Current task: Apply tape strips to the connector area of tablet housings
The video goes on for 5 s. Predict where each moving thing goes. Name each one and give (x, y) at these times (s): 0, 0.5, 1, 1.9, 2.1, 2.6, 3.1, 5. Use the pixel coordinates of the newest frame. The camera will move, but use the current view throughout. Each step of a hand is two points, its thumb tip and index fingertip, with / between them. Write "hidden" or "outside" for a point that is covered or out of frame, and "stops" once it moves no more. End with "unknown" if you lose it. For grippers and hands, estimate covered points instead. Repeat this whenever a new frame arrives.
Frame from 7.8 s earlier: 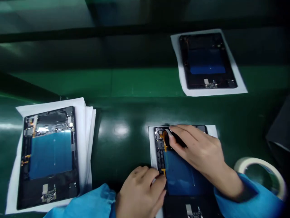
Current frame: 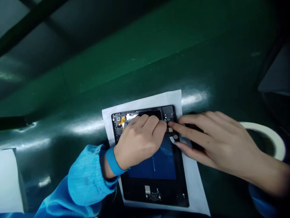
short white tape strip: (173, 140) (173, 139) (170, 141) (170, 123) (168, 123) (168, 123) hidden (164, 123)
left hand: (161, 128)/(161, 128) (164, 129)/(163, 128) (166, 129)/(163, 129) (164, 129)/(161, 130) (164, 129)/(162, 130) (163, 128)/(161, 130) (163, 131)/(159, 133) (117, 144)/(116, 134)
right hand: (178, 140)/(171, 126) (178, 140)/(172, 125) (177, 142)/(169, 128) (177, 127)/(175, 121) (176, 127)/(175, 121) (174, 126)/(173, 121) (173, 130)/(170, 127) unknown

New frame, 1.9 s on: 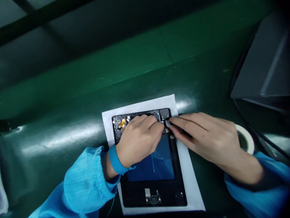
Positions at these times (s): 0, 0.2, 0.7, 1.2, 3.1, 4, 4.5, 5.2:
left hand: (163, 129)/(160, 131) (163, 129)/(160, 131) (163, 128)/(160, 131) (162, 131)/(158, 133) (118, 145)/(118, 135) (122, 146)/(122, 131) stops
right hand: (173, 127)/(172, 121) (173, 127)/(172, 121) (172, 126)/(170, 122) (171, 130)/(168, 127) unknown

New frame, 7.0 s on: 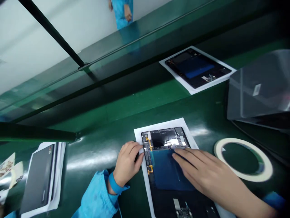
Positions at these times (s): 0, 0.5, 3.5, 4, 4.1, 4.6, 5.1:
open tablet housing on white sheet: (173, 171) (180, 179) (93, 159) stops
long white tape strip: hidden hidden outside outside (287, 153) (195, 163) (149, 143)
left hand: (143, 153)/(144, 148) (145, 162)/(148, 159) unknown
right hand: (183, 163)/(172, 155) (201, 185)/(192, 168) unknown

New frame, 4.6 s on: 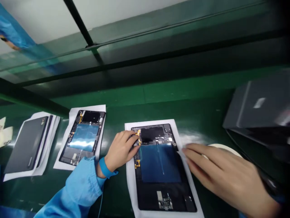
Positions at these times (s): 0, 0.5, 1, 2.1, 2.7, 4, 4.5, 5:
long white tape strip: (182, 155) (140, 131) (139, 130) (138, 131) (138, 132) (135, 134) (150, 123) (150, 123)
right hand: (189, 156)/(183, 151) (145, 132)/(142, 126) (146, 134)/(142, 128) (145, 135)/(142, 131) (144, 136)/(141, 132) (150, 149)/(142, 142) outside outside

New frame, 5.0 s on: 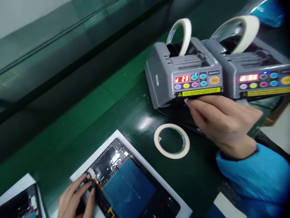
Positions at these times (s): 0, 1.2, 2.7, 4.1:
short white tape strip: (187, 101) (132, 167) (132, 178) (131, 178)
left hand: (93, 190)/(93, 183) (127, 162)/(128, 162) (126, 164)/(127, 164) (125, 164)/(127, 165)
right hand: (192, 107)/(192, 104) (135, 162)/(128, 154) (137, 168)/(129, 160) (136, 168)/(128, 159)

